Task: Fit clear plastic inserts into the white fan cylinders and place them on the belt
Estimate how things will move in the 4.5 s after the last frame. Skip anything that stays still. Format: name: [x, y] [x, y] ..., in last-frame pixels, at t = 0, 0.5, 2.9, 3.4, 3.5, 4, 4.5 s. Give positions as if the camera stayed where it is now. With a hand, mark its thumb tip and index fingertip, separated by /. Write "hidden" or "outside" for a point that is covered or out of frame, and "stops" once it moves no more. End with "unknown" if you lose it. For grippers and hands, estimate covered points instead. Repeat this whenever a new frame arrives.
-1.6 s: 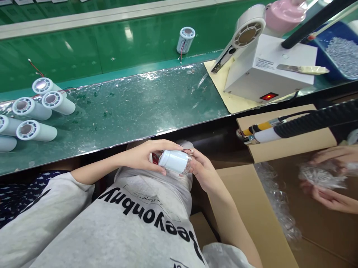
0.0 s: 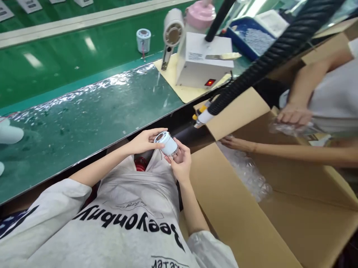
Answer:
white fan cylinder with wires: [167, 144] [177, 142] [94, 56] stops
clear plastic insert: [172, 148] [181, 146] [96, 60] stops
white fan cylinder with wires: [8, 134] [8, 134] hidden [15, 140] [12, 138] [107, 147] [135, 158]
clear plastic insert: hidden hidden hidden hidden hidden [145, 158] [154, 149]
left hand: [166, 149]/[170, 130] [180, 150]/[184, 131] [46, 76]/[24, 69] [27, 126]/outside [24, 130]/outside [102, 134]/[112, 144] [141, 158]/[143, 152]
right hand: [164, 155]/[174, 143] [182, 154]/[188, 139] unknown

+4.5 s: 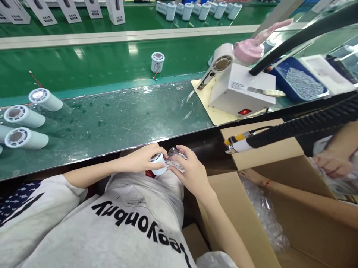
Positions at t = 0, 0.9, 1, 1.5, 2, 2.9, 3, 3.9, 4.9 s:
white fan cylinder with wires: [158, 164] [167, 164] [167, 162] [166, 166] [167, 167] [167, 171] [166, 171] [156, 151] [161, 156]
clear plastic insert: [176, 160] [178, 165] [178, 165] [177, 171] [178, 171] [178, 176] [177, 176] [211, 178] [199, 178]
left hand: [165, 165]/[167, 160] [165, 177]/[176, 158] [165, 174]/[175, 154] [163, 182]/[179, 155] [161, 183]/[179, 158] [160, 184]/[179, 162] [159, 185]/[178, 162] [154, 162]/[157, 142] [159, 168]/[162, 147]
right hand: [171, 164]/[168, 159] [182, 158]/[179, 172] [176, 164]/[174, 167] [171, 178]/[174, 163] [175, 177]/[177, 162] [181, 163]/[173, 168] [181, 165]/[173, 167] [235, 183]/[216, 177] [217, 184]/[204, 179]

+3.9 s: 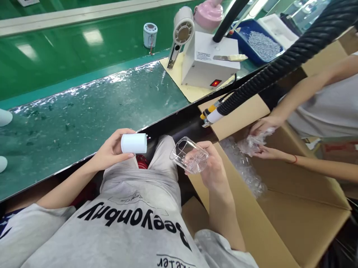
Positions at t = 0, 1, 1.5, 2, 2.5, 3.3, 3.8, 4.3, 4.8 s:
white fan cylinder with wires: [134, 144] [140, 147] [147, 151] [168, 160] [177, 164] [159, 152] [155, 166] [146, 164] [148, 156]
clear plastic insert: [189, 156] [177, 159] [198, 161] hidden hidden hidden hidden hidden hidden
left hand: [135, 155]/[134, 134] [140, 160]/[140, 138] [147, 166]/[148, 140] [163, 174]/[170, 152] [175, 182]/[178, 156] [166, 159]/[155, 144] [160, 172]/[151, 155] [148, 151]/[152, 162] [156, 165]/[155, 148]
right hand: [207, 154]/[195, 153] [191, 159]/[184, 158] [211, 160]/[197, 159] unknown

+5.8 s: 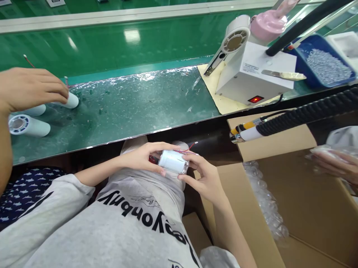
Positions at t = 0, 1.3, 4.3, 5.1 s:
white fan cylinder with wires: [172, 162] [184, 153] hidden hidden
clear plastic insert: [183, 166] [191, 160] hidden hidden
white fan cylinder with wires: [67, 99] [67, 99] [156, 153] [170, 158]
left hand: [167, 177]/[183, 150] [183, 164]/[189, 140] [163, 145]/[166, 148] [180, 148]/[174, 155]
right hand: [176, 175]/[180, 158] [199, 152]/[188, 153] [238, 165]/[237, 165] [190, 173]/[185, 165]

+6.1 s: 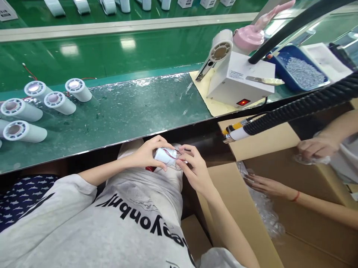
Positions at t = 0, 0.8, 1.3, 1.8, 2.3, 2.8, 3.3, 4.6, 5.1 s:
white fan cylinder with wires: [166, 156] [169, 163] [170, 167] [171, 169] [171, 171] [172, 166] [172, 169] hidden [99, 58]
clear plastic insert: [178, 159] [180, 167] [181, 170] [182, 173] [182, 175] [179, 169] [178, 172] hidden [101, 62]
left hand: [170, 171]/[173, 151] [165, 178]/[179, 152] [164, 183]/[182, 157] [164, 184]/[182, 159] [163, 184]/[182, 161] [168, 179]/[178, 155] [163, 181]/[179, 155] unknown
right hand: [175, 160]/[174, 164] [174, 177]/[176, 161] [179, 177]/[179, 160] [184, 166]/[179, 164] [188, 160]/[175, 168] [174, 183]/[179, 160] [175, 185]/[174, 164] unknown

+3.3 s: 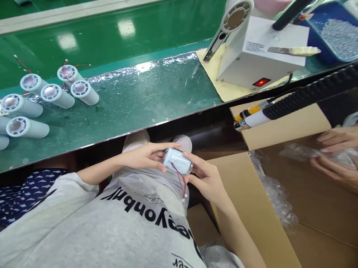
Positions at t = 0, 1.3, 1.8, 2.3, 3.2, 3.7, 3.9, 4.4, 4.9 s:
white fan cylinder with wires: [177, 162] hidden [89, 40] stops
clear plastic insert: [183, 165] hidden [92, 45] stops
white fan cylinder with wires: [84, 92] [84, 92] [81, 98] [117, 117] [157, 149] [163, 149] [167, 151] [171, 152] [173, 157]
clear plastic insert: hidden hidden hidden [198, 157] [179, 147] [177, 152] [179, 154] [183, 156] [185, 161]

